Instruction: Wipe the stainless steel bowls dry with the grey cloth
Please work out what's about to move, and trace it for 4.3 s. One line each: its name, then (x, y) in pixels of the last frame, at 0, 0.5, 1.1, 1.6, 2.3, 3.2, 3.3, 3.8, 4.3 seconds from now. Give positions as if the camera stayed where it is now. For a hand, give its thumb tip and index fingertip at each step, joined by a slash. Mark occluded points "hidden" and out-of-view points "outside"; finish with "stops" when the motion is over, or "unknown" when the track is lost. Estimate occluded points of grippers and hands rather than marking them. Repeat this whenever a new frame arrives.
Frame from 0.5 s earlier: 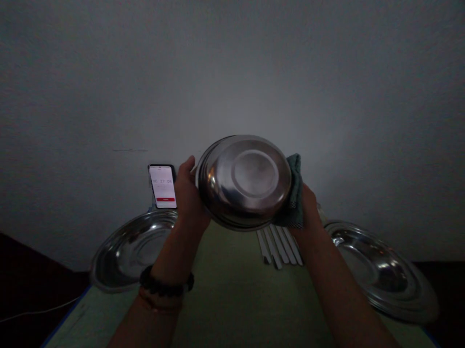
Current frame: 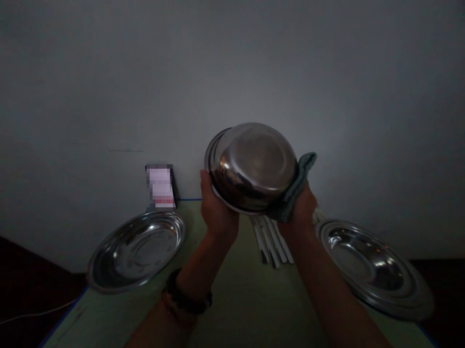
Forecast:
stainless steel bowl: (251, 168) (253, 154) (248, 198) (239, 178) (248, 154) (258, 168) (257, 167) (250, 171) (243, 175)
grey cloth: (299, 186) (257, 175) (253, 174) (276, 181) (253, 177) (262, 204) (269, 209) (275, 212) (276, 216)
left hand: (202, 169)/(225, 161) (239, 167)/(249, 182) (247, 164)/(243, 207) (192, 147)/(218, 168) (237, 158)/(250, 170) (263, 178)/(254, 199) (273, 199)/(268, 207) (254, 214)/(258, 196) (222, 172)/(229, 171)
right hand: (303, 174)/(283, 170) (247, 190)/(270, 153) (256, 182)/(252, 157) (284, 169)/(276, 154) (253, 190)/(263, 153) (275, 169)/(250, 167) (285, 161)/(248, 169) (270, 182)/(272, 175) (275, 171)/(268, 178)

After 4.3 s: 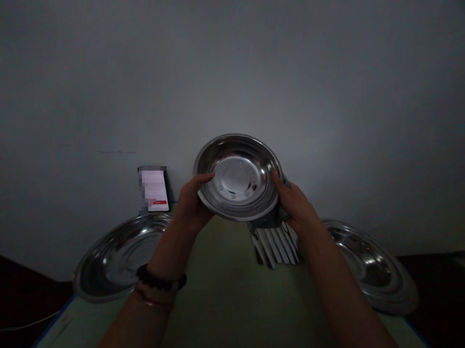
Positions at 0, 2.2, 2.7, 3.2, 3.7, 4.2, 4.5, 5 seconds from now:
stainless steel bowl: (238, 177) (245, 200) (228, 186) (212, 173) (259, 200) (271, 206) (270, 210) (268, 219)
grey cloth: (271, 217) (242, 190) (233, 207) (233, 249) stops
stack of steel bowls: (363, 265) (363, 265) (363, 265) (363, 265) (363, 265) (361, 259) (365, 263) (334, 218)
left hand: (216, 174)/(224, 173) (221, 165)/(237, 168) unknown
right hand: (269, 173)/(262, 179) (221, 208)/(218, 180) (232, 224)/(211, 207) (237, 232)/(237, 219) (332, 227)/(337, 214) (359, 241)/(362, 237) (369, 240)/(370, 238) (336, 202)/(334, 202)

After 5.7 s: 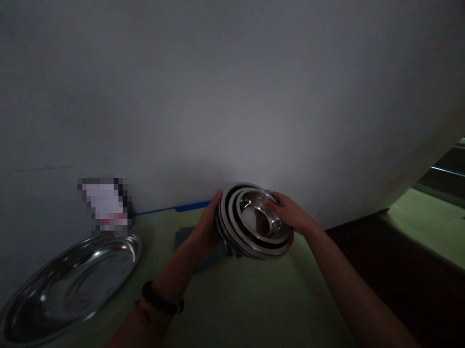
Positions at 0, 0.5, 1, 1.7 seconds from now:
stainless steel bowl: (248, 242) (301, 257) hidden hidden
stack of steel bowls: (256, 218) (305, 227) (302, 231) (289, 241)
right hand: (263, 199)/(260, 200) (309, 205)/(310, 211) (304, 209)/(305, 204) (178, 271)/(176, 253)

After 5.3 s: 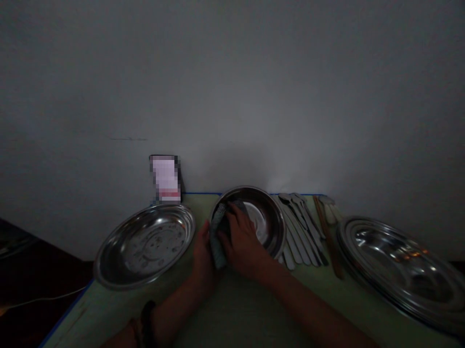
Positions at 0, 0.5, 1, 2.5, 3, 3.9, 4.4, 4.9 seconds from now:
grey cloth: (222, 231) (227, 234) (226, 233) (226, 234) (227, 234) (250, 244) (244, 219) (251, 205)
right hand: (218, 232)/(221, 213) (223, 237)/(223, 221) (224, 238)/(222, 224) (223, 238)/(222, 226) (223, 238)/(223, 226) (254, 243)/(250, 235) (233, 233)/(238, 207) (238, 222)/(242, 196)

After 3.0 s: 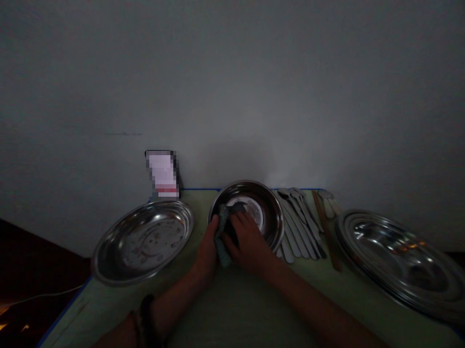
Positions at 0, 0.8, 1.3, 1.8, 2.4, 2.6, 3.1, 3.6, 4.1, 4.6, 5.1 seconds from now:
grey cloth: (226, 229) (249, 239) (244, 215) (251, 200) (259, 197) (263, 198) (265, 201) (299, 161) (319, 149) (305, 162) (283, 168)
stainless steel bowl: (246, 220) (244, 221) hidden hidden (253, 229) (252, 232) (251, 230) (267, 207) (273, 160) (271, 171) (258, 202)
right hand: (223, 234)/(222, 221) (253, 238)/(250, 230) (232, 228)/(237, 203) (238, 218)/(241, 192) (256, 197)/(264, 182) (261, 197)/(265, 190) (264, 195)/(266, 193) (296, 161)/(288, 155) (312, 141)/(318, 141) (299, 157)/(304, 152) (286, 170)/(280, 161)

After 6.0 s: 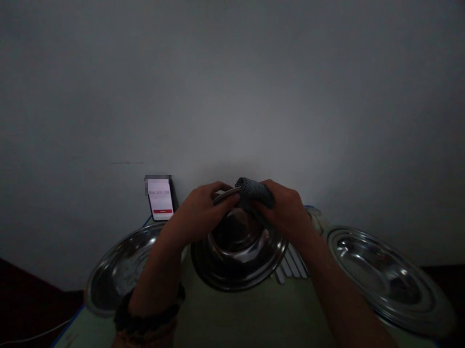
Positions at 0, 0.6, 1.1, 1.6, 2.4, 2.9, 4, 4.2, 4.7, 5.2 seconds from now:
grey cloth: (254, 194) (269, 187) (265, 186) (266, 188) (267, 187) (270, 188) (281, 186) (264, 188) (268, 190) (260, 183)
stainless steel bowl: (240, 241) (240, 199) (236, 211) (244, 168) (239, 217) (242, 175) (245, 199) (245, 227) (236, 181) (241, 227)
left hand: (241, 194)/(241, 197) (222, 180)/(222, 177) (239, 186)/(240, 178) (216, 172)/(215, 159) (244, 190)/(247, 188) (226, 173)/(228, 164) (231, 184)/(227, 169) (243, 205)/(249, 199) (210, 168)/(214, 165) (230, 196)/(237, 190)
right hand: (254, 199)/(254, 193) (267, 191)/(266, 189) (261, 189)/(265, 189) (257, 191)/(256, 192) (264, 190)/(265, 190) (258, 189)/(258, 186) (268, 188)/(269, 192) (264, 199)/(263, 200) (258, 187)/(253, 188) (260, 191)/(264, 191)

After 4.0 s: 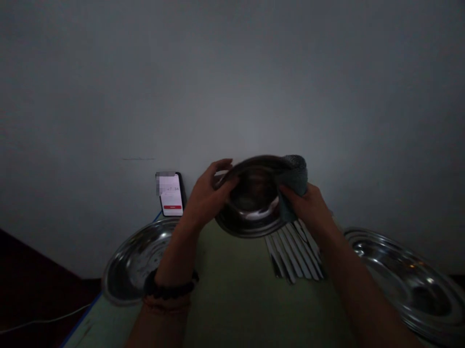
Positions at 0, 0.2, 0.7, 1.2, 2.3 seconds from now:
grey cloth: (292, 184) (275, 186) (278, 188) (271, 180) (276, 183)
stainless steel bowl: (255, 196) (255, 224) (246, 178) (251, 225) (250, 219)
left hand: (241, 181)/(237, 166) (253, 203)/(259, 196) (221, 164)/(225, 161) (241, 192)/(248, 187) (246, 197)/(253, 181)
right hand: (278, 186)/(279, 190) (275, 196)/(274, 198) (268, 184)/(262, 186) (270, 189)/(274, 188) (276, 193)/(273, 193)

